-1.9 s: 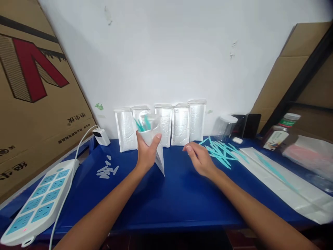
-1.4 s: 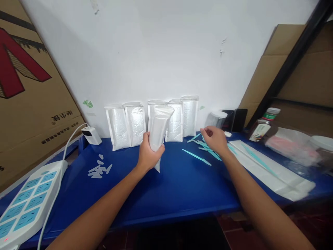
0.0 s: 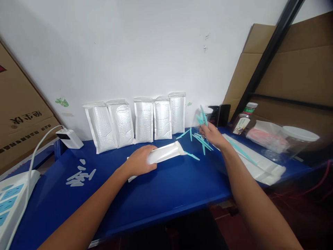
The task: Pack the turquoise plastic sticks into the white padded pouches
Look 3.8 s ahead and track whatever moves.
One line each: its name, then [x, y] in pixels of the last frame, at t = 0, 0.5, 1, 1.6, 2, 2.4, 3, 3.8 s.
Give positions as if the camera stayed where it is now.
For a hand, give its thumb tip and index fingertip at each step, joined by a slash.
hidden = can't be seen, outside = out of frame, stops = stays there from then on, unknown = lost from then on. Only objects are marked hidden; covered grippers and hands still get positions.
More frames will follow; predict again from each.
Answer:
bunch of turquoise plastic sticks: [203, 125] [200, 131] [200, 129] [202, 137] [203, 139] [203, 132] [192, 131] [197, 133]
right hand: [199, 123]/[200, 127] [191, 129]/[197, 133] [194, 124]/[199, 132] [196, 141]/[207, 137] [200, 141]/[205, 141] [199, 125]/[201, 129] [189, 135]/[194, 134] [192, 136]/[197, 135]

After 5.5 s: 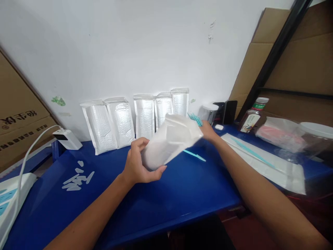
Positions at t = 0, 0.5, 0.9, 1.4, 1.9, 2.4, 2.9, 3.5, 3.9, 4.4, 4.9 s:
white padded pouch: [169, 142] [185, 187] [172, 162] [162, 142] [166, 143] [116, 131] [115, 128] [111, 134] stops
white padded pouch: [268, 167] [268, 167] [268, 167] [268, 167] [268, 167] [268, 167] [268, 167] [268, 167] [268, 167] [254, 166] [191, 198]
flat white padded pouch: [262, 161] [262, 161] [262, 161] [262, 161] [262, 161] [262, 161] [257, 151] [193, 154] [180, 152] [177, 157] [177, 157]
bunch of turquoise plastic sticks: [200, 124] [194, 129] [184, 143] [254, 91] [213, 106] [229, 113] [250, 148] [193, 153] [220, 148] [240, 158] [188, 224]
turquoise plastic stick: [195, 155] [195, 155] [194, 151] [207, 100] hidden hidden hidden hidden hidden hidden hidden
left hand: [163, 166]/[148, 142] [155, 188]/[149, 151] unknown
right hand: [189, 123]/[194, 129] [183, 133]/[189, 136] [181, 149]/[186, 147] [228, 88]/[225, 94] [193, 105]/[188, 105] [217, 111]/[215, 118] [243, 151]/[252, 151] [201, 151]/[195, 147] [214, 153]/[217, 148] [235, 165]/[237, 160] [197, 213]/[180, 205]

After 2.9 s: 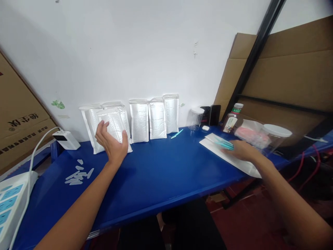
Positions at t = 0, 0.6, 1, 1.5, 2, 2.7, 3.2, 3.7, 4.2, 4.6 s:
white padded pouch: [232, 158] [232, 158] [232, 158] [225, 159] [173, 181] [161, 185] [152, 181] [149, 165] [153, 161] [154, 160]
flat white padded pouch: [228, 147] [178, 147] [172, 145] stops
bunch of turquoise plastic sticks: [228, 146] [181, 150] [204, 146] [219, 154] [174, 205] [191, 157] [182, 151] [184, 153] [192, 155] [192, 151]
left hand: [126, 133]/[110, 123] [131, 137]/[128, 131] [135, 139]/[137, 138] [140, 142]/[142, 141] [162, 161]/[159, 160] [170, 181]/[167, 160] [176, 186]/[170, 146] [165, 169]/[170, 145] [164, 166]/[166, 146] [165, 167]/[165, 147]
right hand: [223, 149]/[230, 148] [188, 149]/[183, 146] [199, 150]/[202, 146] [215, 160]/[217, 156] [181, 196]/[168, 191] [184, 166]/[195, 168] [174, 156]/[180, 159] [174, 161]/[179, 162] [186, 164]/[194, 154] [185, 159]/[194, 148]

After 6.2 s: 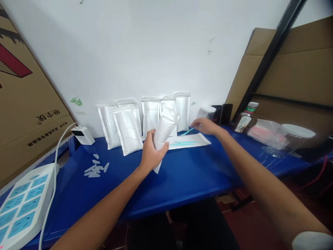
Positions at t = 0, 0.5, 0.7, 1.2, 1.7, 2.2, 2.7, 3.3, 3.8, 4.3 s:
white padded pouch: [163, 135] [162, 137] [162, 137] [161, 137] [163, 138] [162, 142] [165, 146] [156, 131] [166, 137] [157, 125]
turquoise plastic stick: [188, 131] [187, 128] [187, 131] [186, 134] [181, 139] [187, 120] [187, 135] hidden hidden hidden
pair of turquoise plastic sticks: [184, 143] [184, 143] [184, 143] [187, 142] [180, 141] [187, 123] [189, 135] hidden hidden hidden
left hand: [167, 142]/[158, 131] [162, 146]/[160, 132] [162, 145]/[160, 132] [163, 145]/[160, 133] [163, 146]/[161, 134] [163, 149]/[162, 137] [165, 153]/[167, 140] [163, 140]/[151, 130] [164, 139]/[157, 133] [161, 136]/[155, 129]
right hand: [194, 127]/[191, 127] [192, 129]/[193, 130] [186, 139]/[188, 136] [186, 139]/[188, 140] [182, 145]/[185, 144] [193, 122]/[188, 133] [183, 134]/[182, 137] [189, 122]/[185, 123] [167, 156]/[165, 149] [173, 139]/[171, 137]

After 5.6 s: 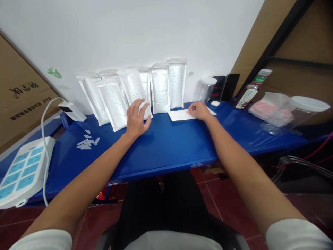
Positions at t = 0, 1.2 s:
left hand: [153, 116]/[150, 104] [155, 121]/[156, 121]
right hand: [188, 112]/[189, 111] [187, 188]/[194, 194]

